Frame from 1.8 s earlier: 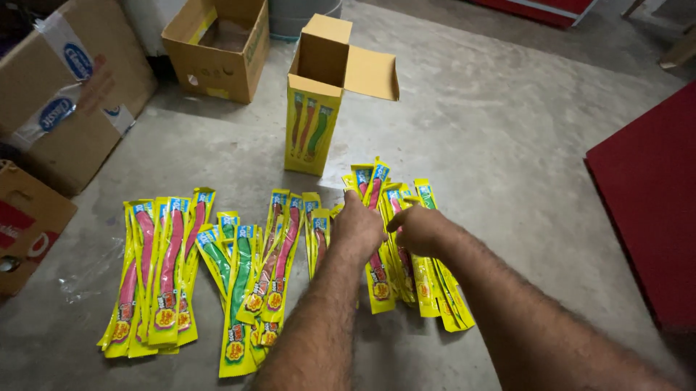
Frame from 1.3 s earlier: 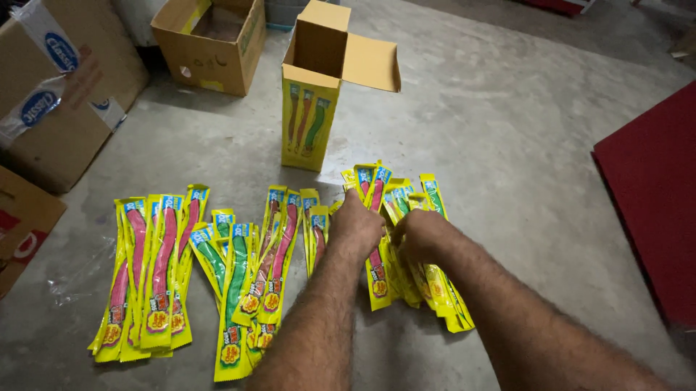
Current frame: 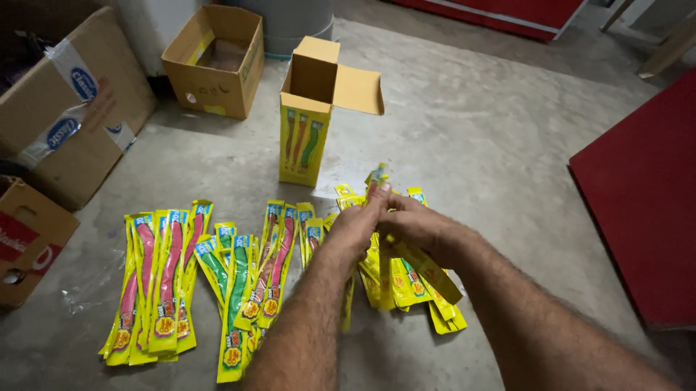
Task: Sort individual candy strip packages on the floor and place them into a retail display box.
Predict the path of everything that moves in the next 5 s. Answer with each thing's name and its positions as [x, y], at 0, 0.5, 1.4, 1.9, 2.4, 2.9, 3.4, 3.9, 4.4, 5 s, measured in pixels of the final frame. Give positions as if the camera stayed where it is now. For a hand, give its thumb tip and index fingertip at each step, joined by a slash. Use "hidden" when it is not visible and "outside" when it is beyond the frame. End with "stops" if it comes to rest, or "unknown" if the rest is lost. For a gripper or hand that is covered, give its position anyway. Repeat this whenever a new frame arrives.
bunch of pink candy strip packets: [364, 223] [345, 229] [341, 251] [331, 259] [336, 268] [340, 258] [336, 258] [336, 267] [262, 281] [175, 288]
yellow candy strip packet: [419, 258] [373, 268] hidden hidden hidden hidden hidden hidden hidden hidden
yellow candy strip packet: hidden hidden [368, 263] [350, 270] [360, 272] [352, 279] [359, 263] [347, 283] [288, 293] hidden
left hand: [384, 188]/[381, 220] [358, 213]/[352, 213] [353, 218]/[346, 223] [346, 228]/[342, 233] [350, 235]/[347, 241] [352, 230]/[348, 231] [342, 218]/[342, 225] [336, 202]/[342, 231] [257, 231]/[244, 241] [152, 270]/[146, 256]
right hand: [369, 216]/[365, 218] [369, 218]/[381, 215] [364, 242]/[354, 227] [350, 275]/[343, 243] [355, 276]/[364, 246] [346, 267]/[350, 254] [351, 259]/[350, 256] [341, 244]/[346, 246] [247, 255]/[247, 262] [151, 283]/[159, 268]

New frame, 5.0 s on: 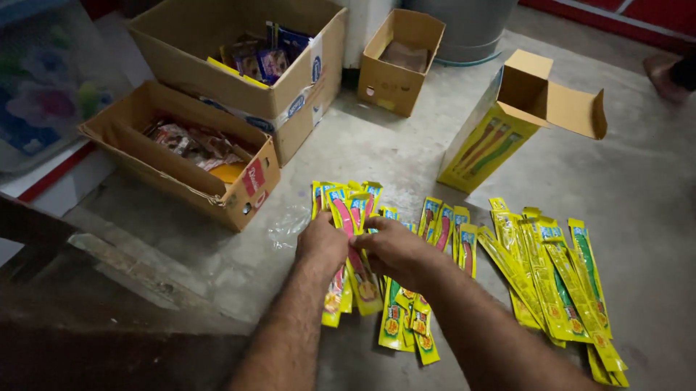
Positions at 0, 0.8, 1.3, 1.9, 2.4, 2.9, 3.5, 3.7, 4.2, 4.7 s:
pink candy strip packet: [442, 239] [442, 239] [442, 239] [442, 239] [442, 239] [448, 276] [469, 273] [478, 267] [513, 262] [459, 259]
brown candy strip packet: [445, 266] [445, 266] [445, 266] [445, 266] hidden hidden [460, 296] [477, 285] [479, 269] [465, 303]
left hand: [343, 230]/[335, 217] [439, 235]/[431, 233] [537, 255]/[517, 253] [505, 249]/[489, 246] [464, 247]/[440, 240] [448, 261]/[430, 260] [461, 267]/[461, 263] [469, 258]/[464, 245] [470, 249]/[460, 240] [458, 235]/[447, 230]
right hand: [354, 241]/[354, 230] [465, 234]/[459, 240] [571, 260]/[560, 259] [530, 253]/[515, 251] [474, 248]/[464, 251] [464, 295]/[462, 277] [479, 264]/[477, 257] [486, 247]/[479, 248] [516, 226]/[512, 238] [469, 233]/[460, 231]

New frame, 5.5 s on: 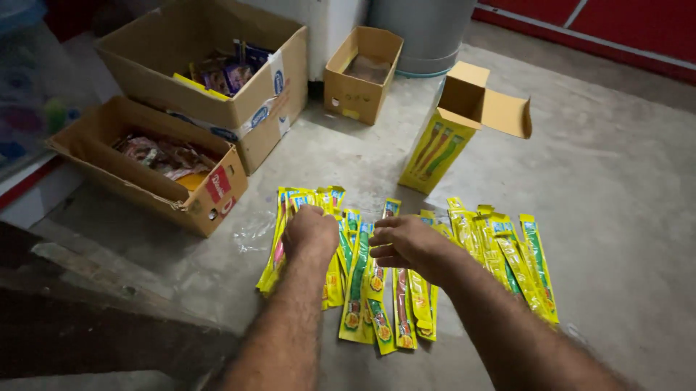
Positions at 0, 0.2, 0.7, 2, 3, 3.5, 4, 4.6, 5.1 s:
brown candy strip packet: hidden hidden hidden hidden [478, 268] [478, 268] [477, 267] [473, 267] [463, 266]
left hand: [327, 217]/[321, 212] [332, 229]/[328, 226] [324, 224]/[321, 227] [394, 233]/[386, 232] [459, 242]/[453, 243] [457, 237]/[452, 240] [455, 237]/[449, 241] [460, 238]/[455, 237] [461, 235]/[449, 234]
right hand: [377, 232]/[374, 229] [368, 227]/[364, 225] [336, 219]/[334, 227] [407, 229]/[407, 229] [481, 242]/[478, 238] [465, 262]/[471, 247] [474, 265]/[475, 253] [472, 251]/[466, 255] [457, 243]/[455, 252]

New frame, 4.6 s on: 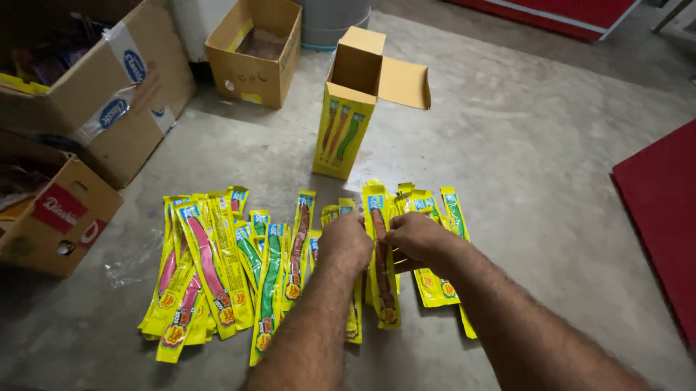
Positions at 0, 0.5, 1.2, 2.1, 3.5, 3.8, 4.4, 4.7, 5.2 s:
brown candy strip packet: [382, 257] [368, 260] [383, 253] [384, 249] [383, 251] [373, 262] [333, 277] [331, 278] hidden
brown candy strip packet: hidden hidden hidden [415, 246] [472, 205] [411, 229] [385, 272] [371, 256] [351, 267]
left hand: [368, 226]/[366, 224] [366, 225]/[356, 223] [381, 236]/[372, 229] [387, 248]/[365, 235] [382, 255]/[369, 251] [375, 213]/[361, 238] [321, 233]/[310, 235] [345, 241]/[338, 243] [332, 237]/[320, 241]
right hand: [383, 238]/[379, 243] [366, 233]/[366, 242] [414, 240]/[416, 227] [389, 257]/[391, 259] [466, 192]/[465, 204] [404, 220]/[400, 232] [369, 258]/[373, 233] [365, 255]/[364, 242] [358, 236]/[354, 241]

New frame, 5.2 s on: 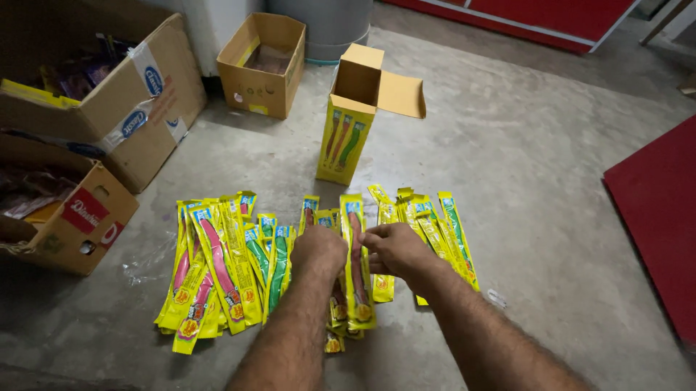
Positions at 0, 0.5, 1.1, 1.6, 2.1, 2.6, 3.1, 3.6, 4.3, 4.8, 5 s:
brown candy strip packet: [357, 261] [372, 266] stops
brown candy strip packet: [384, 252] [384, 252] [384, 252] [380, 254] [376, 255] [373, 257] [389, 258] [401, 260] [385, 261] [395, 256] [397, 258]
left hand: [337, 238]/[325, 242] [369, 239]/[371, 236] [368, 254]/[356, 244] [376, 248]/[371, 235] [373, 246]/[364, 232] [371, 255]/[361, 247] [385, 246]/[379, 245] [401, 240]/[398, 252] [400, 263]/[387, 257] [405, 253]/[389, 241] [403, 248]/[394, 239]
right hand: [362, 236]/[358, 242] [414, 236]/[408, 228] [395, 260]/[389, 252] [397, 260]/[387, 250] [370, 258]/[363, 266] [375, 270]/[378, 276] [391, 261]/[399, 253] [420, 253]/[414, 248] [427, 250]/[432, 258] [424, 250]/[419, 255] [424, 249]/[419, 256]

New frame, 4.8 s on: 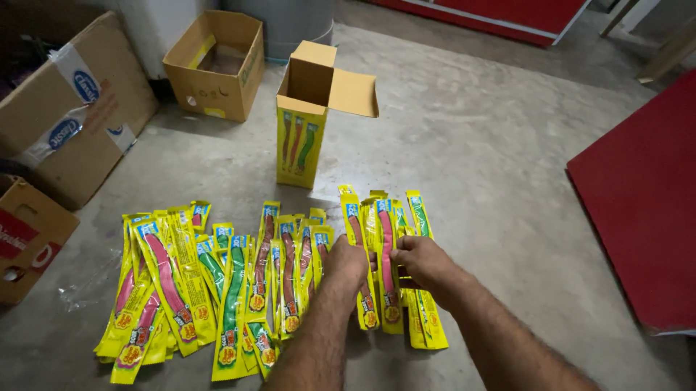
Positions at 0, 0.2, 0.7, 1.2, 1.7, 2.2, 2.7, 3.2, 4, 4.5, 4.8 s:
brown candy strip packet: [360, 261] [362, 263] [360, 271] [369, 274] [283, 263] [212, 274] [255, 271] [319, 251] [313, 272] stops
pink candy strip packet: [388, 264] [388, 264] [356, 261] [345, 274] [252, 281] [141, 299] [147, 298] stops
left hand: [372, 256]/[357, 244] [369, 251]/[361, 243] [346, 219]/[353, 245] [342, 250]/[338, 245] [251, 250]/[246, 239] [139, 265]/[116, 249] [258, 262]/[254, 262] [314, 240]/[307, 241] [311, 250]/[294, 242] [344, 247]/[342, 246] [364, 247]/[352, 239]
right hand: [389, 252]/[385, 258] [389, 252]/[385, 259] [363, 248]/[362, 258] [344, 259]/[359, 259] [284, 247]/[283, 242] [215, 260]/[214, 251] [254, 260]/[267, 238] [320, 252]/[320, 257] [333, 262]/[340, 260] [386, 244]/[386, 235] [390, 256]/[392, 245]

